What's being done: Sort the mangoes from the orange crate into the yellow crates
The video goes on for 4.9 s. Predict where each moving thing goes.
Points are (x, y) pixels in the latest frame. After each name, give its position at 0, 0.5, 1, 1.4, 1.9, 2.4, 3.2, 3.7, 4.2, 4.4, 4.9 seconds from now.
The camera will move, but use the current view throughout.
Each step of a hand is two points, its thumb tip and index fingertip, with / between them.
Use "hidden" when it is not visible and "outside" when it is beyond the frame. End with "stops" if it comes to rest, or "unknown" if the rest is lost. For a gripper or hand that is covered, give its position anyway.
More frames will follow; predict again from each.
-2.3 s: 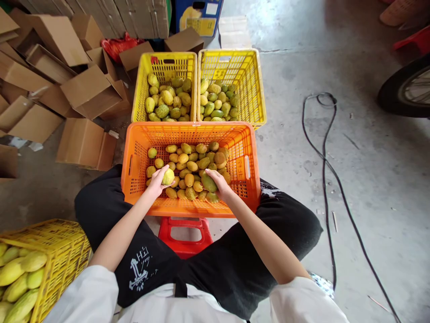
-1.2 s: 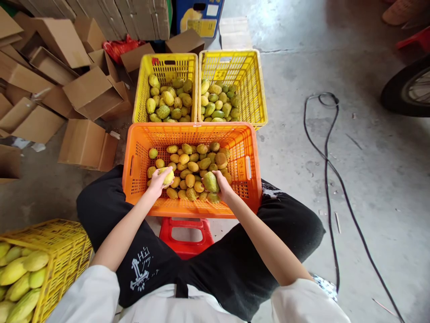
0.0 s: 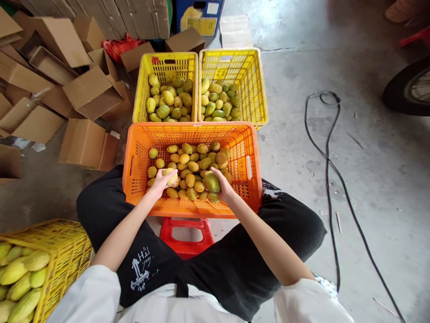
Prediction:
large green mango: (212, 182) (211, 183) (211, 182) (209, 182) (207, 181) (191, 133) hidden hidden hidden hidden hidden
pale yellow blemished mango: (171, 178) (169, 178) (170, 179) (171, 179) (173, 180) (169, 179) (196, 152) hidden hidden hidden hidden
left hand: (178, 169)/(169, 170) (170, 169)/(169, 171) (169, 167)/(173, 170) (178, 171)/(168, 171) (174, 168)/(175, 172) (166, 170)/(167, 172) (190, 143)/(196, 142) (164, 145)/(169, 146) (154, 157)/(152, 155) (157, 157)/(153, 150) (158, 162)/(158, 155)
right hand: (209, 167)/(207, 173) (210, 172)/(209, 173) (209, 169)/(208, 172) (206, 172)/(207, 172) (206, 173)/(205, 172) (197, 127)/(194, 127) (195, 197)/(194, 190) (191, 201)/(190, 199) (223, 160)/(225, 159) (225, 150)/(227, 146) (217, 155)/(222, 151)

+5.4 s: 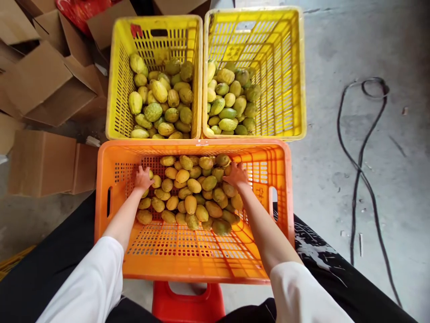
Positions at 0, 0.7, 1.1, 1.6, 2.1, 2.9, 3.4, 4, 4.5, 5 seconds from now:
small yellow-green mango: (148, 173) (153, 195) (158, 223) (148, 255) (156, 272) (169, 242) (167, 239) (155, 292) (164, 290) (157, 279)
large dull yellow mango: (231, 172) (214, 207) (219, 238) (244, 278) (231, 273) (220, 245) (216, 264) (224, 306) (208, 318) (200, 301)
right hand: (224, 177)/(231, 165) (214, 217)/(217, 201) (215, 249)/(222, 215) (263, 280)/(229, 240) (234, 262)/(218, 247) (222, 242)/(219, 228) (217, 259)/(212, 236) (239, 295)/(218, 275) (223, 318)/(209, 287) (207, 306)/(202, 272)

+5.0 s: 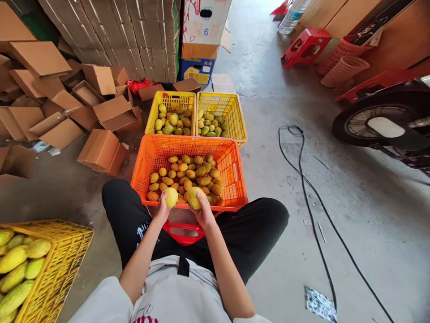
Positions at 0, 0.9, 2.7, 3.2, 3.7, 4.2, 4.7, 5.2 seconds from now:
left hand: (167, 189)/(173, 191) (176, 195)/(173, 194) (166, 192)/(171, 193) (165, 193)/(173, 196) (169, 191)/(170, 192) (165, 190)/(173, 192) (171, 192)/(170, 193) (171, 193)/(169, 193)

